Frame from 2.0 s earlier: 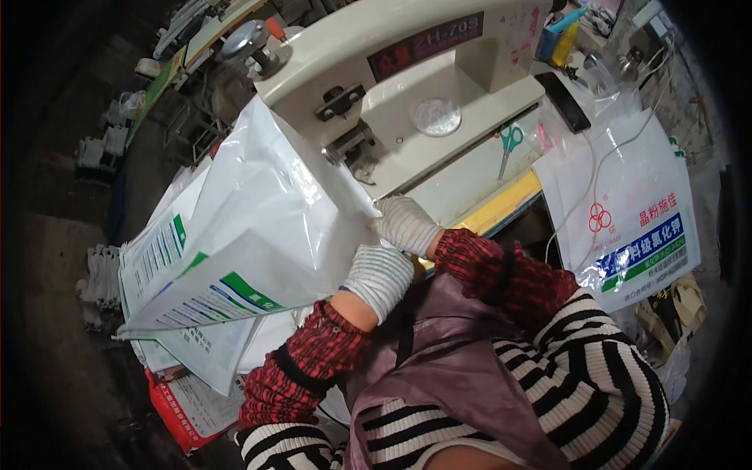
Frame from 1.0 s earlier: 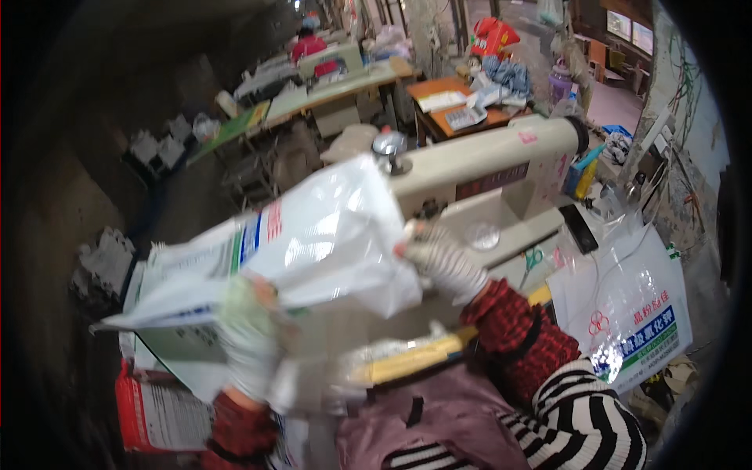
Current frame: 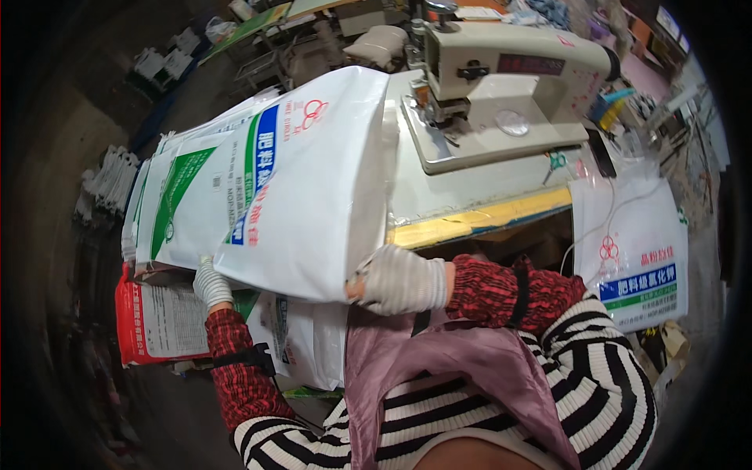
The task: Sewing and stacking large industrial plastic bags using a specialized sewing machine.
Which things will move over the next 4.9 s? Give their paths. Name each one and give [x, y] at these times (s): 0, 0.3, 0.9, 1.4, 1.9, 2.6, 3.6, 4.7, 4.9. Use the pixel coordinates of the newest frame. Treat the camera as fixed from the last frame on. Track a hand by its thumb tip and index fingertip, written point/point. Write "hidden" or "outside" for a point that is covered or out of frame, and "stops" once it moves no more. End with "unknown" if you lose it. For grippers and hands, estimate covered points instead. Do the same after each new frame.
white printed plastic bag: [261, 194] [255, 198] [299, 221] [330, 223] [309, 205] [318, 211] [245, 297] [262, 342] [271, 329]
left hand: [205, 256]/[213, 265] [199, 281]/[207, 279] [206, 286]/[216, 284] [316, 171]/[294, 153] [341, 169]/[316, 156] [260, 262]/[231, 252] [307, 406]/[300, 406] [337, 391]/[334, 388] [292, 369]/[278, 373]
right hand: [367, 295]/[358, 288] [403, 192]/[397, 193] [431, 176]/[432, 173] [404, 285]/[396, 271] [406, 229]/[396, 227] [425, 210]/[429, 196] [387, 284]/[389, 279] [329, 325]/[329, 322] [309, 276]/[300, 270]

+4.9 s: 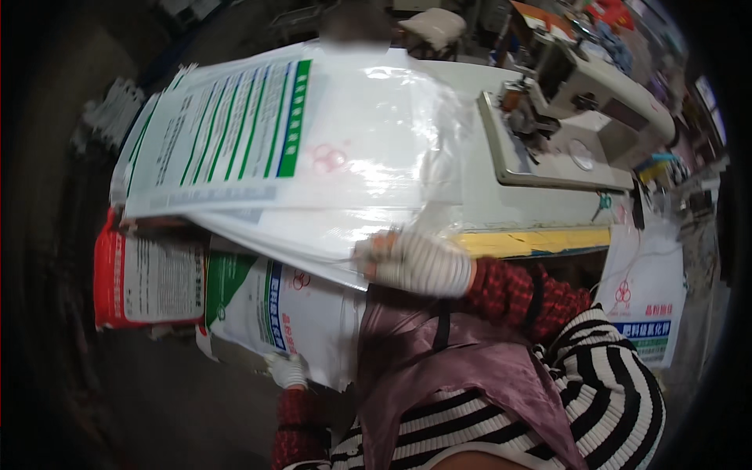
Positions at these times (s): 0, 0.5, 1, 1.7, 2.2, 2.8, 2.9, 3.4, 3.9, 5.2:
white printed plastic bag: [276, 305] [610, 270] stops
white printed plastic bag: [270, 135] [270, 135] [273, 148] [263, 146] [215, 176] [274, 179] [278, 179] [272, 187] [265, 207] [282, 185]
left hand: [292, 353]/[274, 355] [410, 161]/[407, 144] [422, 158]/[418, 163] [405, 142]/[404, 152] [268, 160]/[270, 168] [329, 256]/[321, 255] [325, 254]/[324, 257] [316, 302]/[320, 294] [311, 358]/[300, 341] [314, 38]/[311, 41]
right hand: [372, 273]/[359, 262] [414, 283]/[405, 255] [458, 166]/[452, 171] [428, 155]/[424, 164] [422, 190]/[424, 189] [459, 157]/[462, 159] [493, 159]/[498, 154] [437, 181]/[434, 178] [418, 169]/[411, 169] [475, 276]/[470, 268]

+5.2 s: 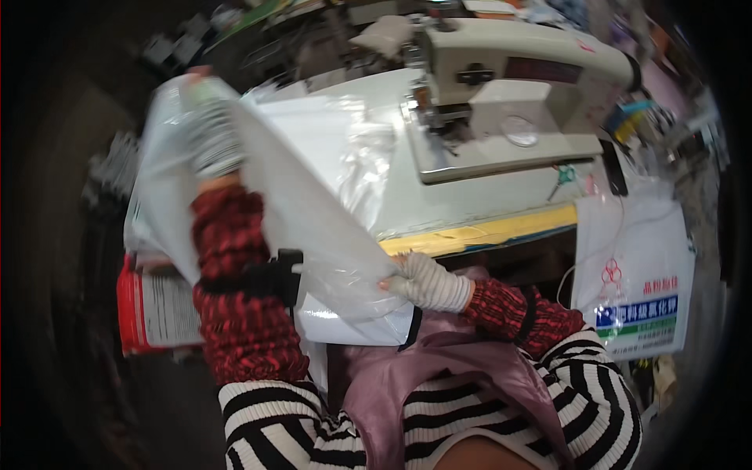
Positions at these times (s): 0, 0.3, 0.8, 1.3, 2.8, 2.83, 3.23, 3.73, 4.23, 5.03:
white printed plastic bag: [259, 211] [339, 171] [353, 128] [364, 140] [369, 127] [375, 121] [363, 126] [360, 162] [347, 148] [360, 119]
left hand: [223, 110]/[227, 109] [424, 125]/[418, 127] [385, 125]/[383, 121] [418, 200]/[410, 188] [418, 246]/[424, 229] [418, 238]/[424, 221] [381, 217]/[382, 211] [455, 297]/[451, 292] [466, 274]/[466, 265] [442, 220]/[439, 217]
right hand: [402, 275]/[399, 267] [491, 303]/[494, 273] [467, 233]/[457, 202] [445, 185]/[450, 154] [449, 188]/[455, 165] [449, 177]/[455, 159] [438, 183]/[444, 155] [441, 194]/[443, 179] [446, 198]/[451, 173] [449, 195]/[449, 167]

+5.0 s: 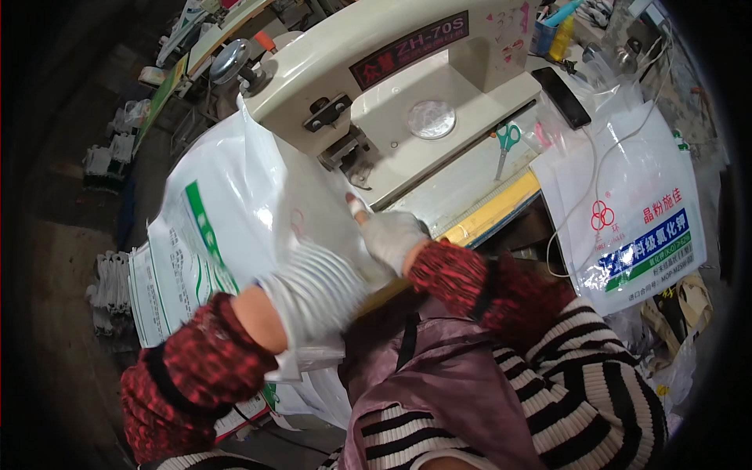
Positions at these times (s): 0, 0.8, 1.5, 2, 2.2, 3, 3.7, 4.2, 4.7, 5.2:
white printed plastic bag: [241, 223] [255, 264] [255, 257] [253, 251] [255, 251] [198, 228] [175, 286] [215, 318] [246, 354] [252, 325]
left hand: [358, 287]/[357, 280] [349, 296]/[337, 289] [372, 250]/[372, 241] [416, 319]/[382, 265] [400, 308]/[390, 295] [386, 278]/[391, 265] [172, 351]/[170, 345] [245, 400]/[257, 379] [295, 429]/[285, 429] [292, 252]/[264, 241]
right hand: [371, 231]/[360, 199] [377, 295]/[371, 285] [392, 254]/[383, 244] [375, 252]/[377, 249] [376, 244]/[385, 237] [307, 211]/[315, 203] [333, 296]/[331, 294] [319, 415]/[293, 404] [338, 287]/[337, 277] [394, 271]/[377, 262]

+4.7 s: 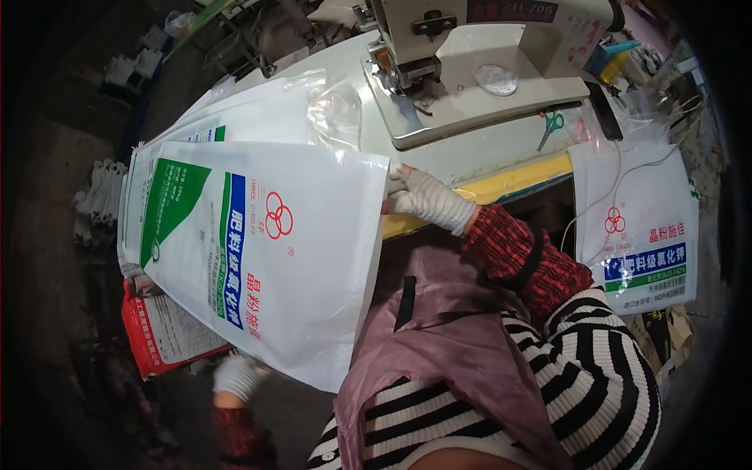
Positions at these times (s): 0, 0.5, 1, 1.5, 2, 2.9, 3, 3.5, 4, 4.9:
white printed plastic bag: [247, 253] [267, 219] [281, 243] [277, 252] [258, 237] [246, 348] [261, 365] [265, 323] [242, 314] [242, 314]
white printed plastic bag: [229, 126] [229, 126] [229, 126] [229, 126] [229, 126] [229, 126] [229, 126] [229, 126] [229, 126] [220, 169]
left hand: [266, 362]/[255, 359] [325, 165]/[296, 150] [246, 319]/[233, 315] [303, 347]/[309, 337] [319, 348]/[316, 338] [327, 411]/[325, 412] [347, 416]/[345, 418] [340, 372]/[345, 372] [224, 303]/[221, 302] [319, 173]/[320, 177]
right hand: [377, 198]/[373, 192] [430, 204]/[416, 190] [404, 223]/[397, 198] [394, 292]/[377, 284] [394, 202]/[383, 202] [359, 328]/[356, 317] [337, 334]/[337, 320] [334, 282]/[336, 280] [349, 291]/[339, 276] [344, 169]/[352, 175]

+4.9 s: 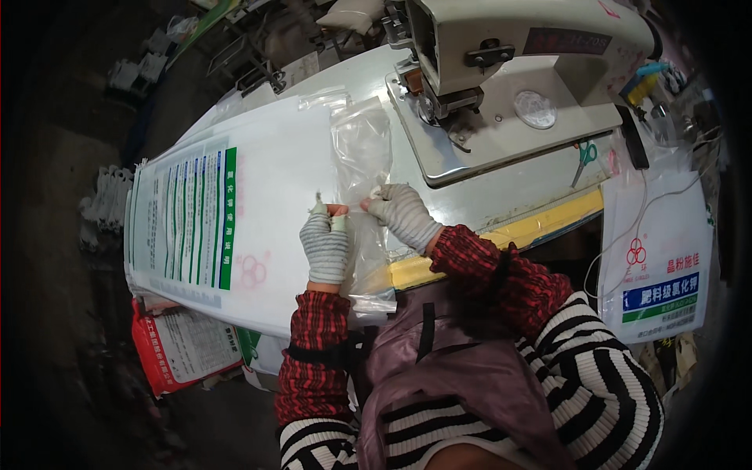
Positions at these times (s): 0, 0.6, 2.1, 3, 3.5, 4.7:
white printed plastic bag: [229, 217] [231, 217] [238, 246] [242, 262] [229, 285] [223, 303]
left hand: [340, 210]/[340, 212] [332, 207]/[330, 211] [271, 323]/[269, 330] [248, 386]/[248, 386] [244, 435]/[234, 425] [226, 434]/[227, 419]
right hand: [367, 205]/[375, 210] [345, 211]/[351, 202] [354, 242]/[351, 233] [347, 255]/[347, 253] [308, 216]/[304, 214] [367, 288]/[364, 288]

